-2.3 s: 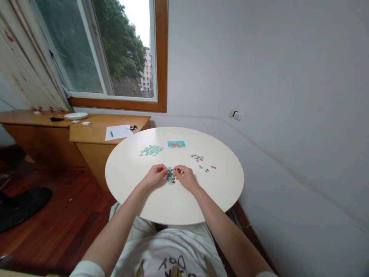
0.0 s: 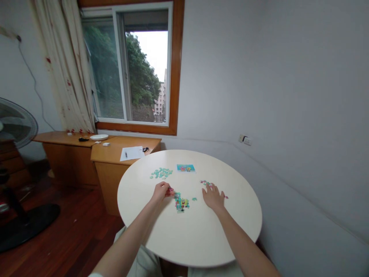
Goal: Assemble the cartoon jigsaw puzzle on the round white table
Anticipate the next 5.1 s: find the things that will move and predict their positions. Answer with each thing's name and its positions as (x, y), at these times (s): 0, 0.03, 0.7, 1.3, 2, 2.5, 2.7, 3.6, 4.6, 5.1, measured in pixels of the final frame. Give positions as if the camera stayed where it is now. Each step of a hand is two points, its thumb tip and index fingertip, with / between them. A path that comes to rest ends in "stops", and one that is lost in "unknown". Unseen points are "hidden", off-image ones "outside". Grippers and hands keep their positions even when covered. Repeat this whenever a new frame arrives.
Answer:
left hand: (171, 186)/(169, 187) (171, 186)/(169, 187) (170, 186)/(169, 187) (169, 190)/(169, 192) (169, 191)/(171, 192) (167, 193)/(171, 192) stops
right hand: (205, 189)/(207, 183) (205, 189)/(207, 183) (210, 191)/(209, 188) (210, 192)/(207, 187) (208, 192)/(204, 189) stops

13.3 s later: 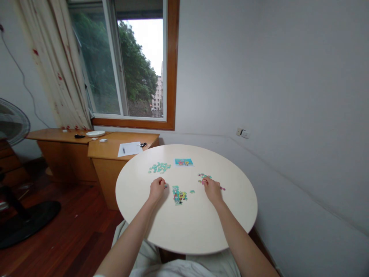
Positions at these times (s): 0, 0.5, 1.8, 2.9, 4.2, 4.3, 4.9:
pink and teal puzzle piece: (166, 185) (166, 185) (165, 185) (166, 185) (175, 184) stops
pink puzzle piece: (204, 182) (204, 181) (205, 180) hidden (178, 185) stops
left hand: (162, 183)/(165, 185) (162, 183)/(165, 186) (162, 183)/(165, 185) (164, 183)/(166, 184) (175, 186)/(176, 184) stops

